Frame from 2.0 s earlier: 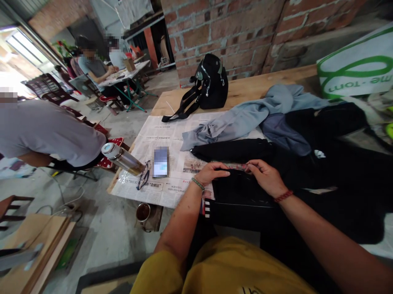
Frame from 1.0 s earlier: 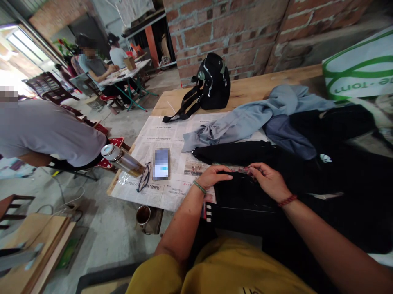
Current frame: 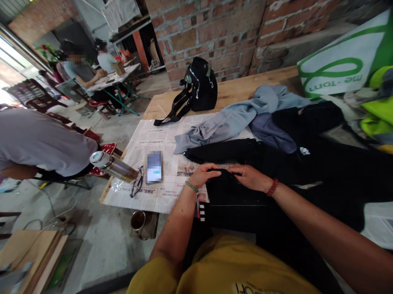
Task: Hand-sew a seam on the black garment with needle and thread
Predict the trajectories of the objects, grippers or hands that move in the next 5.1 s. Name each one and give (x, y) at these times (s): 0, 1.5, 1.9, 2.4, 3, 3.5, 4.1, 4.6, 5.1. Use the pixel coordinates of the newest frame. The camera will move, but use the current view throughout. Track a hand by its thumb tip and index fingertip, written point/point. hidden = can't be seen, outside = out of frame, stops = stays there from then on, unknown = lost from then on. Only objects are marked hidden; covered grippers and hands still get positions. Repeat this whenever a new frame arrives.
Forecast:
sewing needle with thread: (231, 171) (226, 170) (228, 168) (226, 166) (222, 168) stops
right hand: (229, 175)/(221, 178) (228, 175)/(221, 177) (228, 171)/(224, 172) (228, 167)/(227, 165) (222, 169)/(224, 174) (235, 176)/(227, 169) (228, 173)/(222, 171) (230, 170)/(229, 171) (224, 171)/(224, 174)

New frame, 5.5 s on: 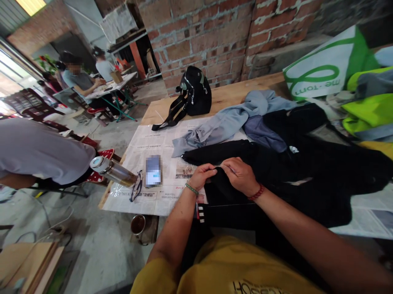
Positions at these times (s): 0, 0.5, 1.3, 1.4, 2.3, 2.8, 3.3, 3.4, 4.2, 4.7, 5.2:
black garment with striped cuff: (274, 171) (274, 170) (281, 165) (283, 165) (276, 173) (275, 173) (275, 173) (275, 173) (275, 172) (274, 172) (280, 171)
sewing needle with thread: (220, 166) (218, 168) (229, 144) (230, 143) (216, 177) (217, 174) (218, 173) (219, 173) (220, 173) (219, 170) (220, 162)
left hand: (217, 171)/(215, 173) (218, 171)/(214, 173) (219, 172)/(216, 173) (219, 172)/(216, 172) (212, 170)/(210, 166) (212, 168)/(209, 167) (216, 173)/(215, 172) (218, 174)/(216, 173) (218, 170)/(219, 169) stops
right hand: (221, 167)/(221, 171) (220, 165)/(221, 170) (234, 146)/(231, 146) (235, 149)/(231, 148) (219, 181)/(215, 182) (220, 177)/(218, 180) (220, 175)/(218, 179) (220, 176)/(218, 179) (221, 176)/(219, 179) (222, 174)/(221, 179) (234, 154)/(231, 155)

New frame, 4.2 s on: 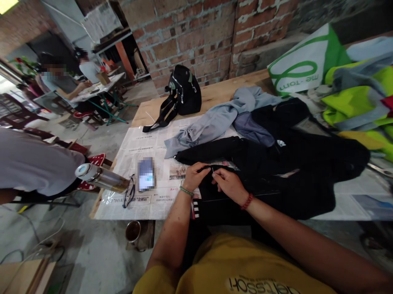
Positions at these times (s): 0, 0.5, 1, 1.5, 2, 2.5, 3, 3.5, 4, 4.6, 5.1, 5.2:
black garment with striped cuff: (265, 167) (263, 167) (269, 165) (263, 166) (263, 167) (266, 165) (261, 177) (267, 164) (265, 167) stops
sewing needle with thread: (212, 171) (212, 168) (211, 160) (212, 159) (211, 160) (217, 150) (219, 142) (213, 162) stops
right hand: (213, 174)/(212, 177) (214, 172)/(213, 177) (225, 151)/(222, 153) (211, 161)/(212, 162) (210, 160)/(212, 161) (217, 146)/(220, 147) (223, 152)/(219, 152) (216, 163)/(211, 164) (218, 168)/(210, 169) (218, 168)/(209, 169) (214, 165)/(211, 164) (213, 164)/(212, 161)

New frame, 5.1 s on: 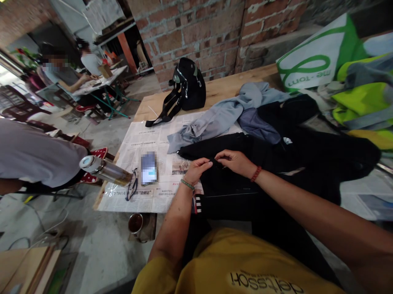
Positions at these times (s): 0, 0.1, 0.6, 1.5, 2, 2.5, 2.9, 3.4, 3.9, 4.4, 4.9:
sewing needle with thread: (216, 158) (217, 157) (216, 158) (215, 157) (216, 160) (214, 165) (219, 168) (212, 158) (217, 157) (217, 157) (220, 151)
left hand: (212, 163)/(212, 165) (213, 164)/(213, 165) (215, 166)/(216, 166) (213, 164)/(214, 164) (216, 163)/(217, 163) (215, 161)/(214, 164) (216, 164)/(213, 164) (209, 157)/(207, 159) (213, 159)/(211, 163) (212, 158)/(209, 164) (210, 159)/(208, 160)
right hand: (218, 161)/(215, 160) (218, 159)/(217, 157) (217, 158)/(216, 153) (213, 155)/(217, 161) (216, 156)/(221, 163) (214, 159)/(219, 165) (215, 159)/(217, 163) (214, 164)/(210, 157) (219, 156)/(217, 159) (223, 151)/(222, 155) (234, 141)/(231, 143)

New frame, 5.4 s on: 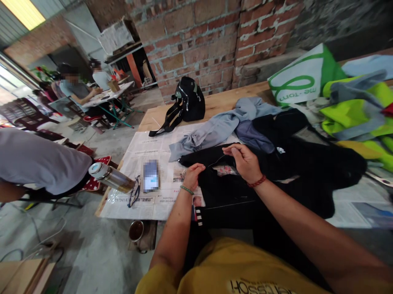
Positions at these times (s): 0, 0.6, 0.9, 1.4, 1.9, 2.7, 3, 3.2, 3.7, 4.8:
black garment with striped cuff: (270, 169) (268, 177) (278, 181) (281, 182) (281, 180) (281, 180) (282, 179) (283, 180) (282, 180) (276, 178)
sewing needle with thread: (223, 149) (278, 177) (297, 191) (300, 192) (277, 183) (292, 192) (287, 191) (288, 190) (286, 188) (282, 193)
left hand: (206, 167)/(204, 167) (205, 168)/(203, 168) (204, 186)/(199, 186) (201, 209)/(197, 209) (205, 213)/(198, 209) (203, 213)/(199, 208) (203, 213)/(199, 209) (204, 213)/(198, 212) (202, 216)/(200, 211) (202, 215)/(204, 211)
right hand: (232, 148)/(227, 148) (282, 180)/(274, 176) (300, 197)/(292, 191) (305, 197)/(295, 193) (281, 194)/(274, 184) (298, 199)/(298, 197) (295, 199)/(290, 193) (293, 198)/(287, 191) (295, 199)/(295, 198) (294, 200)/(290, 202)

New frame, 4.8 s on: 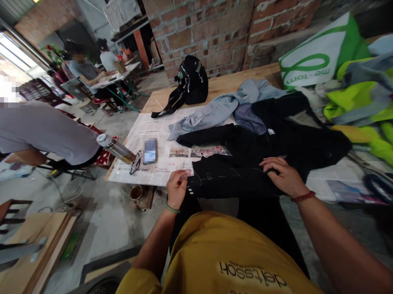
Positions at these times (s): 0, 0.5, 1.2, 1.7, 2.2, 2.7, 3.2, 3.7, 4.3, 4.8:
left hand: (187, 177)/(190, 175) (206, 174)/(207, 175) (195, 173)/(192, 166) (202, 178)/(198, 182) (190, 173)/(187, 177) (184, 175)/(180, 179) (175, 180)/(172, 184) (162, 181)/(158, 185) (158, 181)/(155, 184) (160, 174)/(158, 175)
right hand: (269, 171)/(265, 172) (270, 172)/(266, 172) (270, 171)/(266, 171) (269, 171)/(265, 172) (270, 170)/(265, 171) (269, 170)/(265, 171) (268, 170)/(264, 170) (267, 169)/(263, 170) (266, 169)/(263, 170) (267, 163)/(267, 158)

